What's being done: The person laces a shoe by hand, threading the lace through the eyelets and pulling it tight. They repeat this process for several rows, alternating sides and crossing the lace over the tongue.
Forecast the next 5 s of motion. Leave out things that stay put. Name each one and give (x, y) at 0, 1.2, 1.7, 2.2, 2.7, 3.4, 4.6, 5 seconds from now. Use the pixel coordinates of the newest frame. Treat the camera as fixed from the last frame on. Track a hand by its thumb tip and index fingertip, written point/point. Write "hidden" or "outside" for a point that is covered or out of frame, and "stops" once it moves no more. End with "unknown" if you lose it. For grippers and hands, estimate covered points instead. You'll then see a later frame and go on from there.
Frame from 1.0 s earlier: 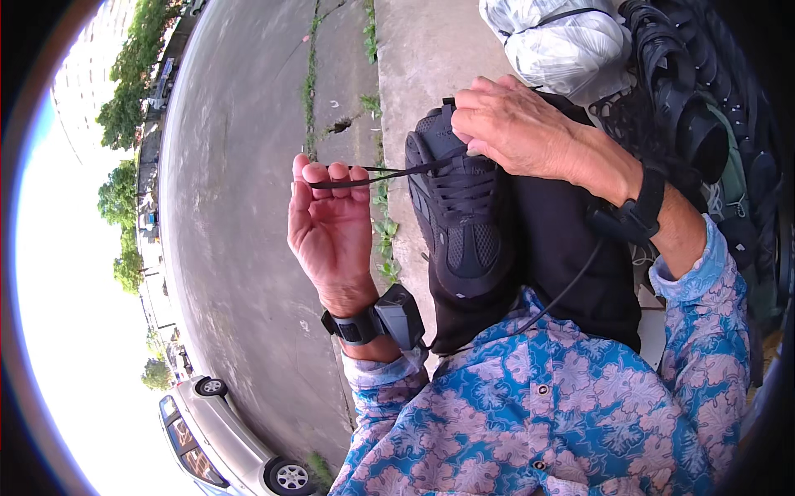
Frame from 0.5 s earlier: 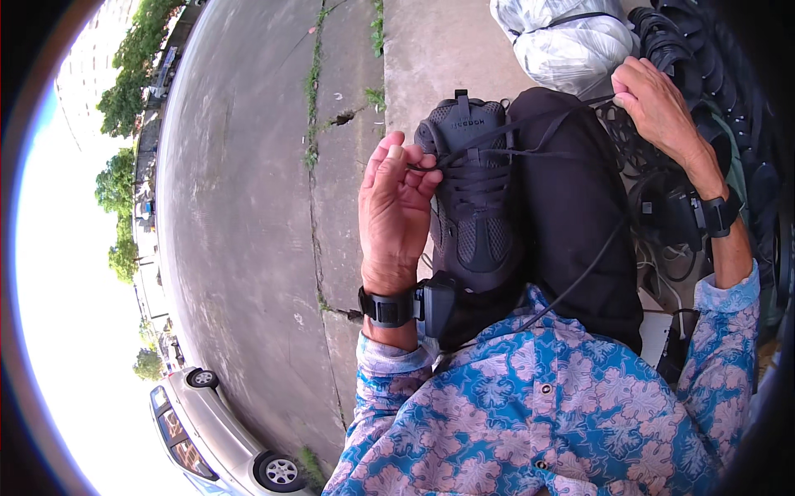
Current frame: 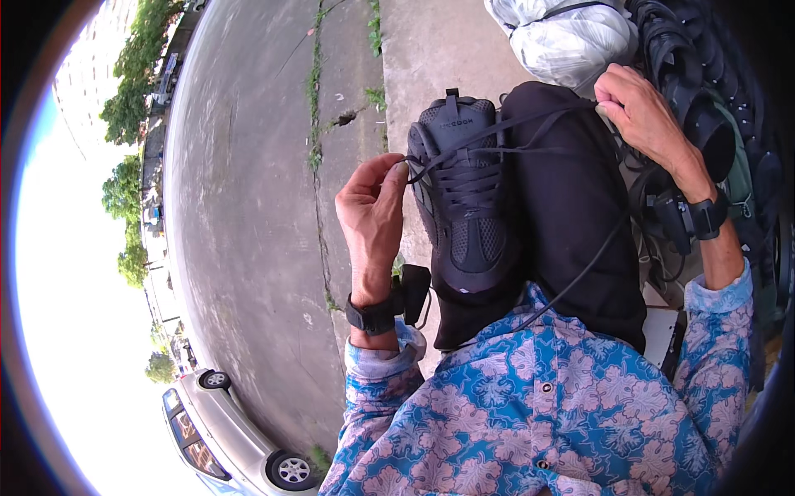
black shoelace: (494, 134) (501, 142) (508, 135) (506, 126) (506, 127) (505, 129) (508, 131) (518, 131)
black sneaker: (463, 196) (467, 198) (472, 205) (474, 209) stops
left hand: (402, 165)/(397, 153) (397, 161)/(413, 155) (473, 160)/(477, 149) (495, 137)/(496, 136) (499, 139)/(495, 139) (500, 144)/(499, 153) (492, 162)/(489, 150) (484, 154)/(487, 143)
right hand: (607, 100)/(615, 96) (669, 96)/(675, 96) (557, 127)/(561, 122) (523, 152)/(528, 147) (528, 158)/(531, 151) (518, 153)/(522, 149) (534, 34)/(524, 48) (564, 30)/(552, 42)

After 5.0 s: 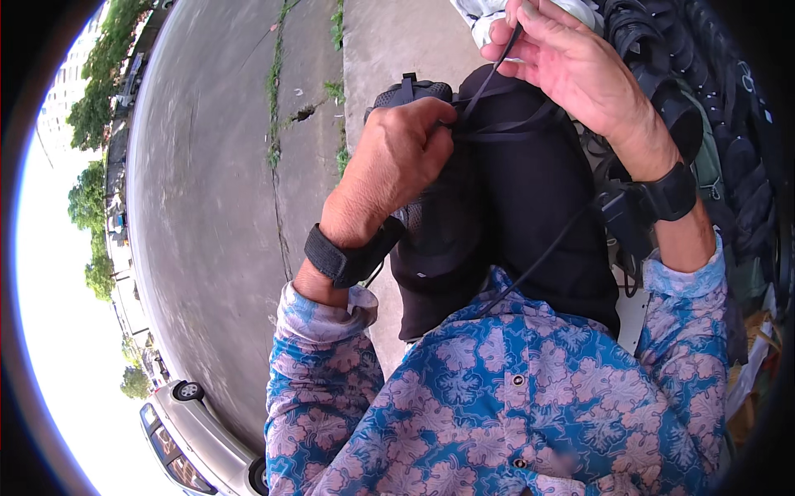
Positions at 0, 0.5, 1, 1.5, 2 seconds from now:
black shoelace: (478, 107) (487, 111) (492, 112) (513, 106) hidden
left hand: (443, 134)/(446, 123) (445, 137)/(448, 127) (450, 133)/(450, 121) (476, 133)/(475, 144) (427, 83)/(435, 93)
right hand: (529, 7)/(516, 18) (542, 22)/(538, 36) (545, 16)/(549, 37) outside/(652, 7) unknown

